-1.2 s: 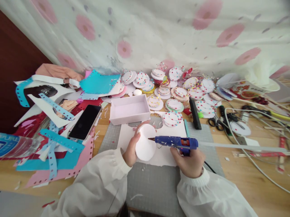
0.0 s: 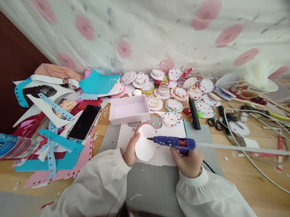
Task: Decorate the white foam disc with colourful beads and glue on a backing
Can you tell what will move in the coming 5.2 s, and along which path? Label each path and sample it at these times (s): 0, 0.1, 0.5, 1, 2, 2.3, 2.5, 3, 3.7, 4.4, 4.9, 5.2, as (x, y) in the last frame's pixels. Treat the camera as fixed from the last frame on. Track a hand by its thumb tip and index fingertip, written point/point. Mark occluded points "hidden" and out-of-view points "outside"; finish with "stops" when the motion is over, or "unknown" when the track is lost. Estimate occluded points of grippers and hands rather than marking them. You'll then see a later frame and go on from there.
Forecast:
blue hot glue gun: (178, 143) (178, 144) (178, 143) (177, 144) (178, 144) (183, 144) (190, 132) (206, 143) (228, 158) stops
plain white foam disc: (145, 142) (146, 142) (145, 142) (144, 142) (144, 142) (144, 142) (143, 141) (116, 127) (113, 129) (148, 140) (150, 144) (150, 145)
left hand: (140, 132)/(148, 123) (140, 132)/(148, 123) (140, 132)/(147, 122) (140, 131)/(147, 122) (138, 131)/(146, 121) (137, 131)/(146, 122) (134, 130)/(145, 121) (102, 116)/(122, 107) (99, 117)/(120, 108) (139, 125)/(154, 120) (144, 127)/(157, 124) (143, 128)/(157, 125)
right hand: (174, 144)/(179, 144) (175, 144)/(179, 144) (176, 145)/(180, 145) (174, 145)/(178, 143) (173, 145)/(180, 143) (175, 144)/(181, 144) (181, 137)/(190, 136) unknown

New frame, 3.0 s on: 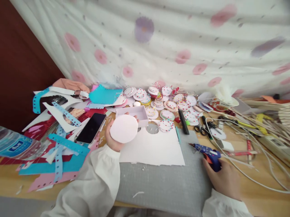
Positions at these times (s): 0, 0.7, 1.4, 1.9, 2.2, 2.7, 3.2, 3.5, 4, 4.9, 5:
blue hot glue gun: (194, 143) (212, 156) stops
plain white foam disc: (124, 128) (121, 131) (149, 140) (150, 144) (150, 144) (151, 142) (152, 142) stops
small pink bead: hidden hidden (166, 136) (167, 140) (164, 139) (161, 140) (155, 143) stops
left hand: (115, 119)/(129, 113) (111, 121)/(126, 115) (142, 127)/(153, 125) (145, 130)/(155, 129) (144, 131)/(155, 129) (147, 134)/(152, 127) (150, 139)/(153, 129) stops

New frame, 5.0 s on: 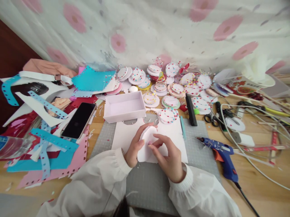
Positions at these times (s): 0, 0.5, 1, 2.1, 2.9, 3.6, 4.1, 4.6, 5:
blue hot glue gun: (223, 154) (223, 154) (223, 154) (223, 154) (223, 154) (223, 154) (223, 155) (201, 141) (184, 130)
bead-decorated foam disc: (168, 116) (168, 116) (168, 116) (168, 116) (178, 119) (144, 170) (127, 146) (131, 132) (136, 141)
left hand: (144, 140)/(151, 124) (139, 134)/(148, 122) (143, 129)/(148, 126) (150, 163)/(152, 142) (142, 147)/(144, 136) outside/(150, 151) (108, 147)/(135, 137) (115, 124)/(141, 127) (126, 142)/(146, 135)
right hand: (153, 146)/(152, 138) (160, 149)/(150, 146) (174, 140)/(164, 144) (157, 141)/(151, 138) (184, 118)/(182, 118) (148, 163)/(139, 154) (219, 159)/(235, 160) unknown

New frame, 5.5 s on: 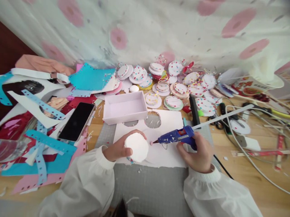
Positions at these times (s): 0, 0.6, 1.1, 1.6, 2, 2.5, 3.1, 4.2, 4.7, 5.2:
blue hot glue gun: (180, 136) (179, 137) (180, 138) (180, 139) (181, 139) (181, 141) (180, 142) (182, 142) (181, 142) (203, 135)
left hand: (132, 152)/(146, 140) (136, 160)/(147, 142) (135, 160)/(146, 143) (136, 159)/(147, 143) (136, 159)/(147, 143) (136, 159)/(147, 143) (136, 160)/(146, 143) (136, 158)/(146, 143) (132, 155)/(146, 143) (125, 142)/(145, 145)
right hand: (180, 141)/(185, 133) (180, 142)/(183, 135) (181, 142)/(184, 136) (181, 142)/(184, 137) (181, 141)/(185, 140) (181, 141)/(184, 140) (180, 142)/(184, 142) (182, 142)/(185, 141) (182, 142)/(186, 142) (196, 145)/(205, 140)

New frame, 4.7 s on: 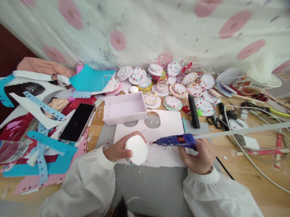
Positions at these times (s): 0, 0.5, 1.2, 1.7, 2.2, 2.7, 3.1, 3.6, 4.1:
blue hot glue gun: (181, 141) (202, 134) (243, 168) stops
plain white foam disc: (152, 147) (152, 147) (152, 147) (147, 141) (158, 146) (158, 148) (154, 148) stops
bead-decorated foam disc: (136, 151) (134, 148) (129, 146) (127, 140) (127, 132) (144, 147) (142, 144) (147, 145) (147, 145)
small pink bead: (151, 143) (151, 143) (151, 143) (144, 137) (154, 141) (154, 144) (151, 144) (150, 143) hidden
left hand: (131, 154)/(146, 142) (125, 142)/(144, 145) (121, 141)/(136, 139) (117, 130)/(132, 134) (121, 141)/(135, 120) (146, 171)/(148, 127) (144, 153)/(149, 127) (146, 161)/(150, 130) (146, 164)/(152, 132)
right hand: (181, 142)/(185, 141) (195, 144)/(204, 139) (175, 166)/(181, 151) (145, 162)/(154, 127) (155, 170)/(165, 126) (151, 171)/(166, 126) (147, 169)/(163, 127) (146, 168)/(161, 129) (146, 167)/(159, 130)

